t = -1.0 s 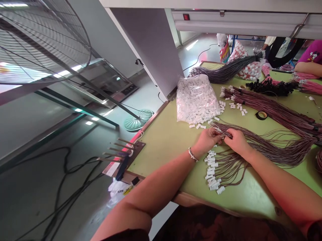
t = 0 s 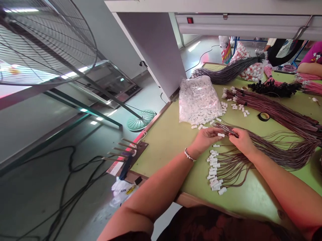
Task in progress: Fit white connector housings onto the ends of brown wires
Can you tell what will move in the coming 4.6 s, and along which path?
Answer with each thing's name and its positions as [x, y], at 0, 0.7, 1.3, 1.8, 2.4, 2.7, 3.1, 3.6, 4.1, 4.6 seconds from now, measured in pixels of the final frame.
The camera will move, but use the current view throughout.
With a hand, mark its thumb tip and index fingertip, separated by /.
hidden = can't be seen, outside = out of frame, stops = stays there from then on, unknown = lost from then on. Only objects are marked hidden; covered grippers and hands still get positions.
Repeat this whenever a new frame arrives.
white connector housing: [221, 135] [224, 138] [224, 139] [222, 146] [218, 151] stops
white connector housing: hidden hidden hidden hidden hidden [207, 130] [213, 133] [215, 134] stops
left hand: [224, 140]/[224, 133] [227, 140]/[224, 139] [227, 140]/[223, 139] [222, 148]/[222, 148] [209, 132]/[215, 132] [206, 131]/[211, 132] [214, 132]/[216, 130] stops
right hand: [230, 137]/[231, 139] [227, 139]/[227, 140] [228, 140]/[228, 141] [229, 134]/[231, 140] [224, 132]/[226, 135] [226, 135]/[226, 136] [227, 135]/[227, 136] [226, 139]/[227, 139] [227, 136]/[228, 137] [227, 136]/[228, 137]

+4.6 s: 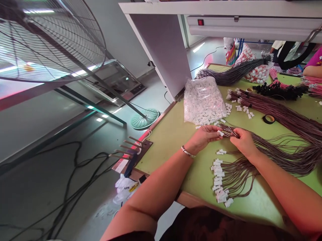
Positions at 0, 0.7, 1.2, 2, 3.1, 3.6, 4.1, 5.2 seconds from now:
white connector housing: [221, 134] [224, 137] [225, 138] [227, 139] [219, 147] stops
white connector housing: hidden hidden hidden hidden [212, 128] [222, 135] [223, 135] [226, 138]
left hand: [221, 134]/[221, 131] [227, 139]/[224, 137] [229, 138]/[224, 138] [230, 141]/[226, 140] [211, 129]/[214, 129] [222, 135]/[224, 134] [224, 135]/[224, 134] [231, 140]/[227, 140]

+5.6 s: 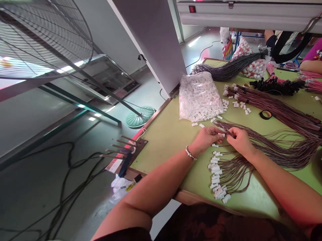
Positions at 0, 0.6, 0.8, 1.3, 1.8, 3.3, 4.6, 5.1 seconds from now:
white connector housing: [221, 135] [218, 151] [216, 148] [216, 148] [216, 148] [216, 148] hidden hidden
white connector housing: hidden hidden hidden [208, 123] [218, 130] [222, 137] [215, 147] [215, 147]
white connector housing: hidden hidden hidden hidden hidden hidden [200, 125] [218, 132]
left hand: [227, 137]/[224, 136] [218, 152]/[219, 153] [201, 127]/[205, 127] [209, 125]/[213, 121] [217, 130]/[216, 127] [225, 139]/[224, 138] [201, 126]/[203, 126] [221, 130]/[218, 132]
right hand: [228, 136]/[228, 138] [228, 131]/[228, 131] [227, 133]/[229, 136] [228, 133]/[231, 136] [227, 133]/[231, 137] [227, 137]/[229, 139] [228, 132]/[230, 135] [228, 134]/[231, 138]

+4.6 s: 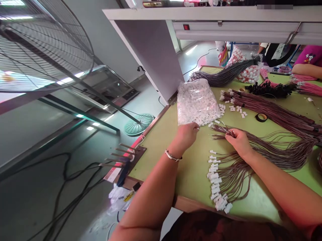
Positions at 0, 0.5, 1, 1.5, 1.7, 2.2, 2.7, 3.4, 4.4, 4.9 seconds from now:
white connector housing: [198, 129] [215, 136] [217, 136] [218, 138] [218, 139] [219, 139] [215, 156] [212, 148] stops
white connector housing: hidden hidden hidden hidden hidden hidden hidden [199, 124] [216, 138] [214, 136]
left hand: [198, 130]/[201, 131] [218, 134]/[215, 135] [222, 139]/[220, 137] [224, 141]/[221, 141] [224, 141]/[220, 140] [225, 142]/[221, 142] [215, 157]/[216, 154] [199, 126]/[201, 127] [215, 137]/[215, 136] [214, 134]/[213, 133]

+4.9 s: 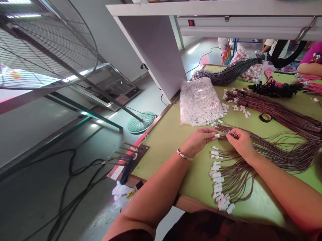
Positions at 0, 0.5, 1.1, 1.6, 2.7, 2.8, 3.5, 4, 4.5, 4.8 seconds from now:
left hand: [217, 135]/[217, 133] [223, 137]/[223, 134] [227, 140]/[225, 139] [224, 138]/[222, 135] [222, 139]/[222, 136] [223, 139]/[222, 137] [224, 140]/[226, 137] [222, 138]/[224, 135] [224, 138]/[223, 135] [225, 140]/[225, 138]

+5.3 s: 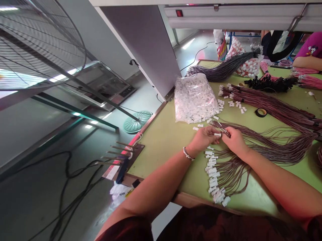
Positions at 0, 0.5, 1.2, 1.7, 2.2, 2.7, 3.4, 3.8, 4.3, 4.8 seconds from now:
white connector housing: [217, 135] [218, 134] [216, 133] [219, 134] [217, 132] [218, 133] [220, 134] [218, 135] [217, 160] [209, 157]
left hand: [223, 137]/[219, 135] [220, 136]/[219, 135] [219, 135]/[217, 133] [219, 136]/[220, 136] [221, 133]/[218, 133] [222, 135]/[219, 134] [220, 136]/[220, 137] [223, 136]/[219, 136] [212, 165]/[218, 164] [197, 130]/[200, 130]

